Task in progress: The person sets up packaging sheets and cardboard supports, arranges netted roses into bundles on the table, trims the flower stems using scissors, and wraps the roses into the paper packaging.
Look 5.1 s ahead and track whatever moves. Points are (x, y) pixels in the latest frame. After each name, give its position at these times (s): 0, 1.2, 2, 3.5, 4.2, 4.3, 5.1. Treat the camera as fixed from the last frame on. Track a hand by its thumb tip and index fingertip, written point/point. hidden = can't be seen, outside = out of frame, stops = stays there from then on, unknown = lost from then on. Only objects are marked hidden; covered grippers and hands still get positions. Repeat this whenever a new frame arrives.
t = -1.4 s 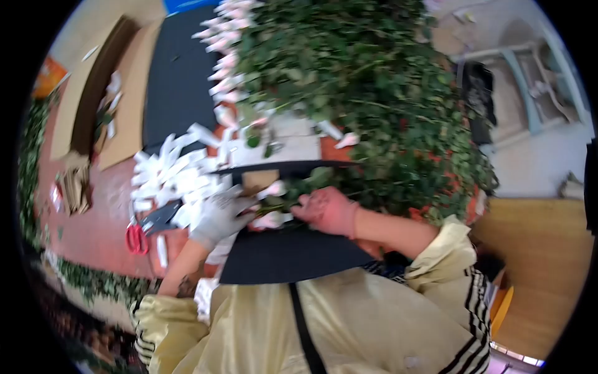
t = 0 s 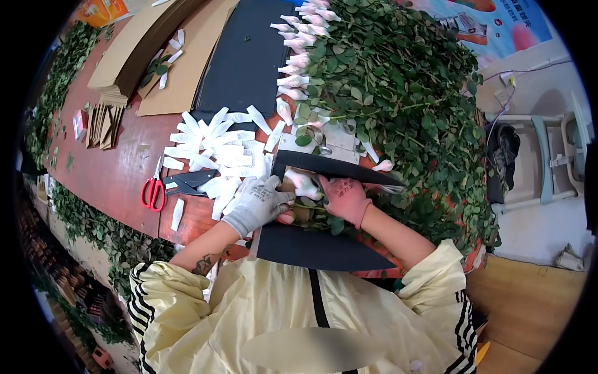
pink rose: (297, 178) (581, 214) (291, 173) (298, 175) (562, 222) (573, 237) (295, 179)
pink rose: (307, 190) (568, 217) (295, 187) (302, 189) hidden hidden hidden
white net sleeve: (293, 175) (583, 212) (286, 171) (293, 171) (563, 219) (575, 233) (289, 178)
left hand: (287, 207)/(291, 198) (295, 221)/(307, 201) (271, 206)/(273, 193) (286, 210)/(295, 195) (297, 215)/(305, 194) (298, 214)/(304, 192) (293, 220)/(296, 206)
right hand: (331, 196)/(325, 176) (557, 229)/(565, 220) (316, 196)/(312, 176) (321, 201)/(320, 187) (541, 258)/(551, 244) (548, 263)/(558, 249) (325, 191)/(315, 180)

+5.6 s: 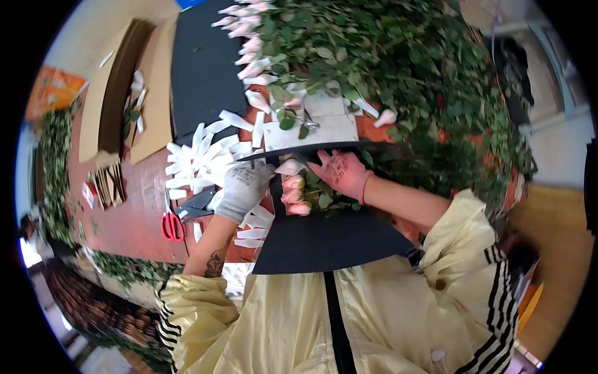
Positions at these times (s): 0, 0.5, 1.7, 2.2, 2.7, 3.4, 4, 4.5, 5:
left hand: (268, 177)/(269, 171) (285, 191)/(292, 175) (294, 200)/(294, 192) (287, 215)/(288, 211) (285, 209)/(292, 196) (281, 202)/(290, 183) (283, 194)/(287, 168) (270, 199)/(272, 179) (183, 148)/(197, 105)
right hand: (326, 173)/(310, 164) (325, 173)/(308, 164) (321, 213)/(322, 201) (314, 207)/(316, 197) (318, 192)/(311, 173) (314, 174)/(307, 158) (343, 188)/(312, 162) outside unknown

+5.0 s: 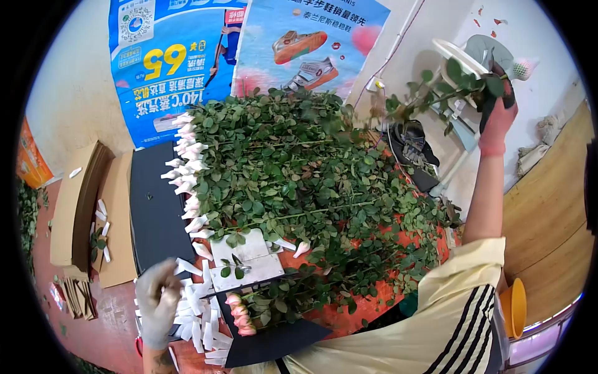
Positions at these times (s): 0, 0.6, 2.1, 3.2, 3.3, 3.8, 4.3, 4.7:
pink rose: (521, 69) (241, 293) (335, 316) (232, 296) stops
white net sleeve: (525, 68) (240, 292) hidden hidden hidden hidden hidden hidden
left hand: (179, 289)/(177, 264) (235, 315)/(217, 298) (227, 334)/(225, 316) (256, 334)/(246, 310) (256, 334)/(246, 311) (248, 324)/(244, 307) (229, 328)/(235, 321) (144, 256)/(129, 249)
right hand: (486, 85)/(487, 72) (286, 272)/(272, 264) (379, 266)/(370, 262) (261, 299)/(247, 294) (260, 299)/(247, 294) (263, 299)/(252, 291) (274, 322)/(260, 310) (286, 326)/(267, 307)

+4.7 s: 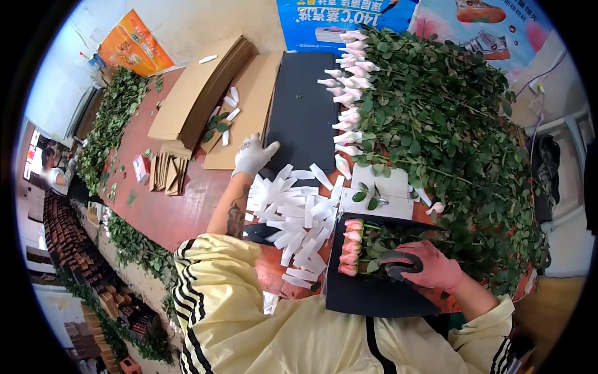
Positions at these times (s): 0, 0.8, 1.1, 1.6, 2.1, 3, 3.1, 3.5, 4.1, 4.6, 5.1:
black corrugated sheet: (301, 110) (299, 110) (279, 83) (335, 100) (423, 202) (416, 207) (415, 203) (428, 229) (419, 232) (409, 223) (396, 231)
stack of small cardboard pieces: (168, 174) (168, 174) (168, 174) (168, 174) (168, 174) (168, 174) (168, 174) (168, 174) (199, 195) (205, 203) (205, 203)
small cardboard rectangle: hidden hidden hidden hidden hidden hidden hidden hidden hidden (174, 195) (329, 244)
left hand: (274, 150)/(258, 139) (297, 158)/(302, 152) (241, 83)/(240, 68) (326, 192)/(338, 161) (344, 249)/(335, 253) (214, 219)/(203, 212) (195, 204)/(181, 196) (176, 164)/(155, 160) (211, 193)/(190, 182) (171, 198)/(160, 191) (310, 256)/(303, 243)
right hand: (401, 279)/(395, 251) (403, 273)/(399, 246) (422, 264)/(408, 242) (373, 139)/(363, 133) (451, 263)/(462, 234) (375, 275)/(357, 264) (371, 276)/(350, 265) (383, 280)/(366, 270) (374, 284)/(361, 274) (370, 277)/(348, 267) (370, 280)/(364, 242)

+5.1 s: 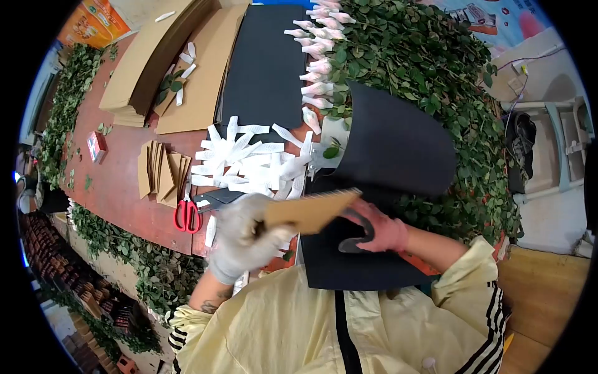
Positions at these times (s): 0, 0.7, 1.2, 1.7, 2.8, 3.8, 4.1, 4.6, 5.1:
black corrugated sheet: (374, 192) (372, 189) (366, 187) (362, 184) (369, 198) (371, 191) (369, 180) (379, 176) (379, 176)
small cardboard rectangle: (310, 211) (347, 214) (338, 211) (329, 210) (337, 210) (346, 200) (345, 208) stops
bunch of netted roses: hidden hidden hidden hidden hidden (345, 93) (345, 93) (377, 45) (428, 29)
left hand: (287, 228)/(278, 213) (309, 216)/(300, 219) (308, 214)/(301, 221) (306, 215)/(298, 222) (330, 231)/(338, 206) (356, 228)/(356, 209) (344, 184)/(347, 172) (385, 96)/(374, 82) (410, 44)/(404, 27)
right hand: (352, 247)/(343, 205) (359, 216)/(351, 210) (355, 210)/(347, 210) (352, 209)/(348, 212) (380, 271)/(377, 246) (348, 163)/(346, 167) (355, 95)/(354, 74) (384, 53)/(384, 39) (429, 35)/(431, 22)

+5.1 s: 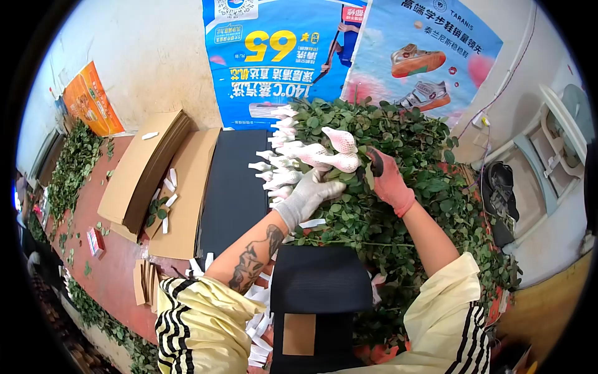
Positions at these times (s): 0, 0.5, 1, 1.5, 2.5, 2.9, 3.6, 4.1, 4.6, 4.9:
bunch of netted roses: (360, 161) (385, 187) hidden (500, 305) (329, 334) (325, 334) (325, 335) (319, 330) (332, 329) (329, 330)
white net sleeve: hidden hidden hidden hidden (299, 355) (302, 356) (307, 366) (313, 351) (295, 345) (286, 350)
left hand: (343, 185)/(340, 162) (318, 196)/(319, 181) (305, 202)/(308, 197) (307, 212)/(314, 181) (297, 336)/(300, 326) (291, 353)/(299, 346) (298, 345)/(303, 337) (299, 355)/(299, 350) (281, 347)/(282, 343) (276, 347)/(276, 335)
right hand: (361, 168)/(363, 150) (391, 197)/(393, 169) unknown

